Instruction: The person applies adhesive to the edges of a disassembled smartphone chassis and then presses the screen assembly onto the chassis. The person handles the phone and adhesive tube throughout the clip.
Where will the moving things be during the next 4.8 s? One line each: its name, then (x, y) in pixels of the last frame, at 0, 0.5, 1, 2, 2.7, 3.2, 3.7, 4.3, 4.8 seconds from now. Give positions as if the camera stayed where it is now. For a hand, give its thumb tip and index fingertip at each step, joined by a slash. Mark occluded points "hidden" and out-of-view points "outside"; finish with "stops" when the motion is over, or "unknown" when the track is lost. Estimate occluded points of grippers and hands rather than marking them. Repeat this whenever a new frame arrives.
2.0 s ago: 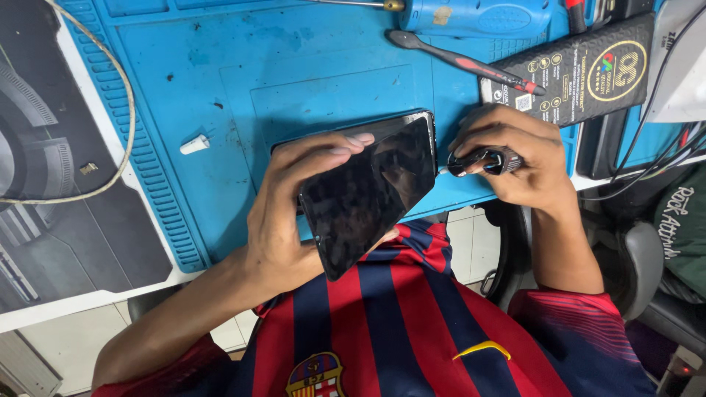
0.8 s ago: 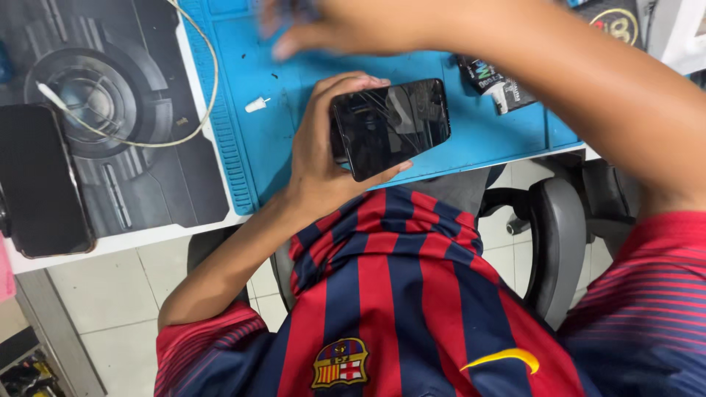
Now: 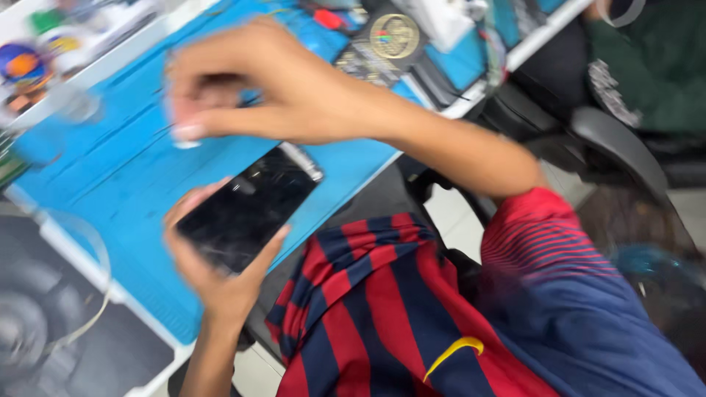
small white tube cap: (186, 140) (386, 115) (378, 123) (363, 136) (357, 133) hidden hidden hidden hidden
right hand: (207, 136)/(207, 122) (391, 125)/(391, 111) (380, 134)/(383, 114) (360, 140)/(363, 125) (354, 139)/(351, 116) (351, 136)/(323, 102) (338, 124)/(326, 101) (339, 127)/(317, 97) (341, 127)/(317, 95)

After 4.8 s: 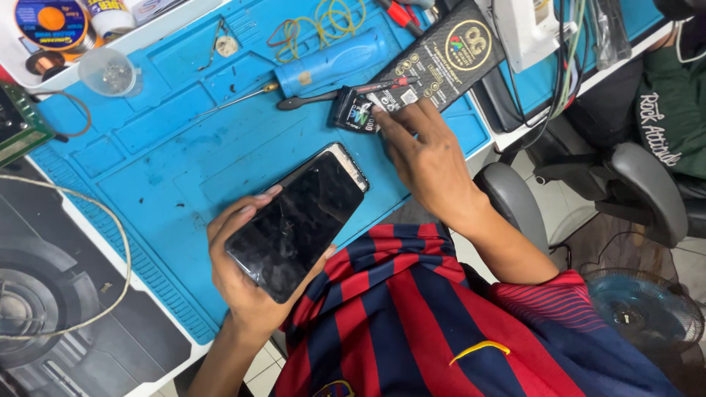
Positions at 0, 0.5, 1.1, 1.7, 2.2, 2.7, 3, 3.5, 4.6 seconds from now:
black smartphone with loose screen: (297, 222) (295, 221) (294, 223) (299, 229) (297, 233) (296, 231) (297, 232) (297, 233) (299, 239)
black adhesive tube: (356, 112) (353, 116) (344, 77) hidden hidden hidden hidden hidden hidden
right hand: (390, 141)/(374, 108) (394, 143)/(372, 107) (398, 80)/(375, 69) (375, 149)/(337, 140) (376, 166)/(332, 143) (375, 171)/(334, 149) (391, 183)/(352, 164) (402, 191)/(363, 162) (391, 206)/(366, 168)

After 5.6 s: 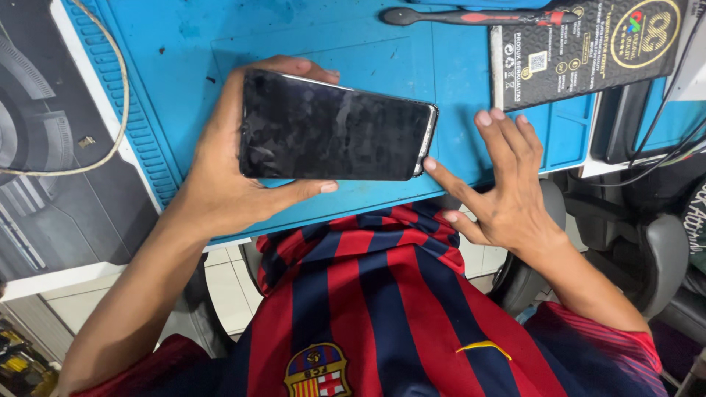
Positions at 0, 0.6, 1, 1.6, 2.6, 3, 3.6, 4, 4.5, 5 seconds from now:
right hand: (439, 210)/(429, 163) (437, 213)/(430, 161) (443, 222)/(438, 161) (433, 236)/(429, 172) (443, 193)/(439, 121) (451, 205)/(444, 132) (444, 199)/(439, 126) (451, 228)/(438, 145) (446, 252)/(430, 172) (450, 256)/(432, 178)

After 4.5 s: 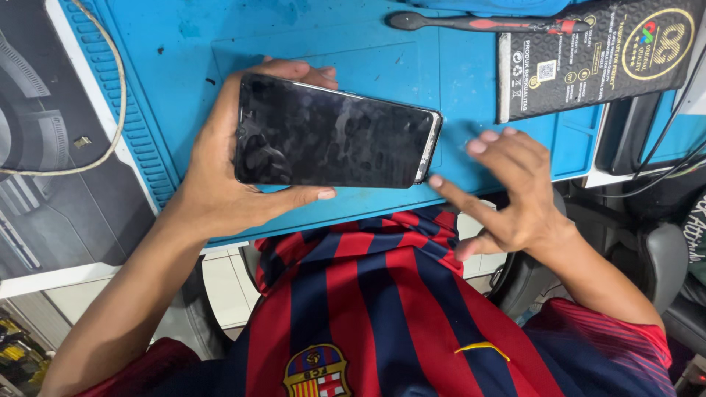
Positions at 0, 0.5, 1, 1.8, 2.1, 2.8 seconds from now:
black smartphone with loose screen: (336, 133) (338, 136) (334, 139) (329, 144) (331, 144) (326, 148)
left hand: (333, 194)/(295, 79) (336, 196)/(299, 85) (335, 200)/(298, 84) (330, 205)/(296, 88) (332, 206)/(298, 91) (333, 207)/(295, 95)
right hand: (447, 259)/(434, 176) (451, 262)/(436, 182) (452, 262)/(435, 182) (457, 222)/(449, 143) (464, 209)/(457, 131) (454, 215)/(443, 136)

